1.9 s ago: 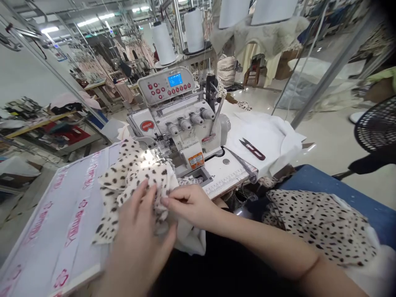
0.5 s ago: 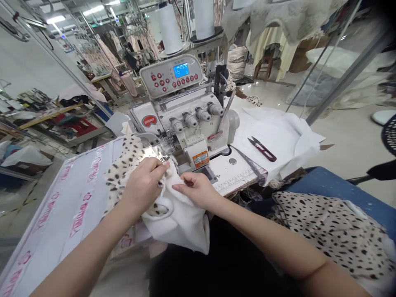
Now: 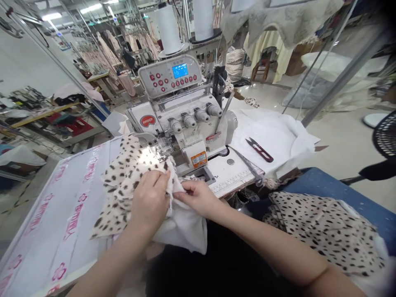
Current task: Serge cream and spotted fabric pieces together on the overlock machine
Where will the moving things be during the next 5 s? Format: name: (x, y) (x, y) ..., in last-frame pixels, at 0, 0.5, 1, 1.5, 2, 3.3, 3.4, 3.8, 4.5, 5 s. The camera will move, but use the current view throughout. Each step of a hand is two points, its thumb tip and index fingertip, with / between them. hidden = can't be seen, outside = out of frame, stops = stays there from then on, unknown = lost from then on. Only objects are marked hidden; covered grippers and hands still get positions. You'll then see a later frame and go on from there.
cream and spotted fabric pieces: (148, 188) (149, 190) (151, 186) (150, 184) (149, 183) (147, 182) (146, 181) (147, 178) stops
left hand: (163, 185)/(170, 173) (157, 180)/(163, 172) (159, 189)/(158, 180) (169, 196)/(174, 186) (162, 176)/(165, 179) (158, 205)/(158, 187) (157, 204)/(157, 186) (162, 201)/(170, 189) (161, 184)/(168, 177) (168, 179)/(170, 173)
right hand: (175, 195)/(187, 200) (172, 189)/(182, 193) (172, 203)/(174, 201) (173, 204)/(178, 208) (168, 187)/(171, 192) (166, 205)/(165, 211) (170, 204)/(170, 210) (171, 206)/(174, 212) (169, 193)/(174, 201) (171, 192)/(171, 198)

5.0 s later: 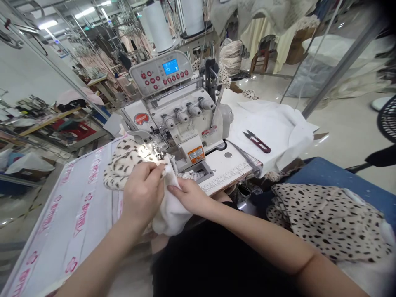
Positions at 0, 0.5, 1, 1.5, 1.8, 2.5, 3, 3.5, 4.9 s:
left hand: (163, 175)/(165, 168) (159, 177)/(167, 167) (157, 182)/(151, 171) (162, 180)/(165, 172) (160, 175)/(165, 168) (164, 173)/(165, 169) (156, 175)/(162, 168) (163, 187)/(158, 180) (131, 203)/(134, 194)
right hand: (168, 187)/(169, 193) (169, 186)/(173, 193) (169, 190)/(174, 198) (170, 193)/(176, 200) (169, 191)/(182, 197) (170, 190)/(180, 198) (168, 183)/(177, 192) unknown

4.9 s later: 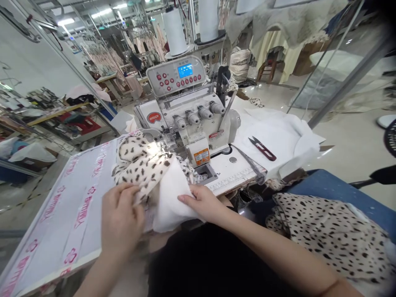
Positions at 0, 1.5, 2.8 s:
cream and spotted fabric pieces: (155, 175) (153, 205) (155, 201)
left hand: (138, 197)/(141, 189) outside outside
right hand: (180, 197)/(183, 200) outside (216, 245)/outside

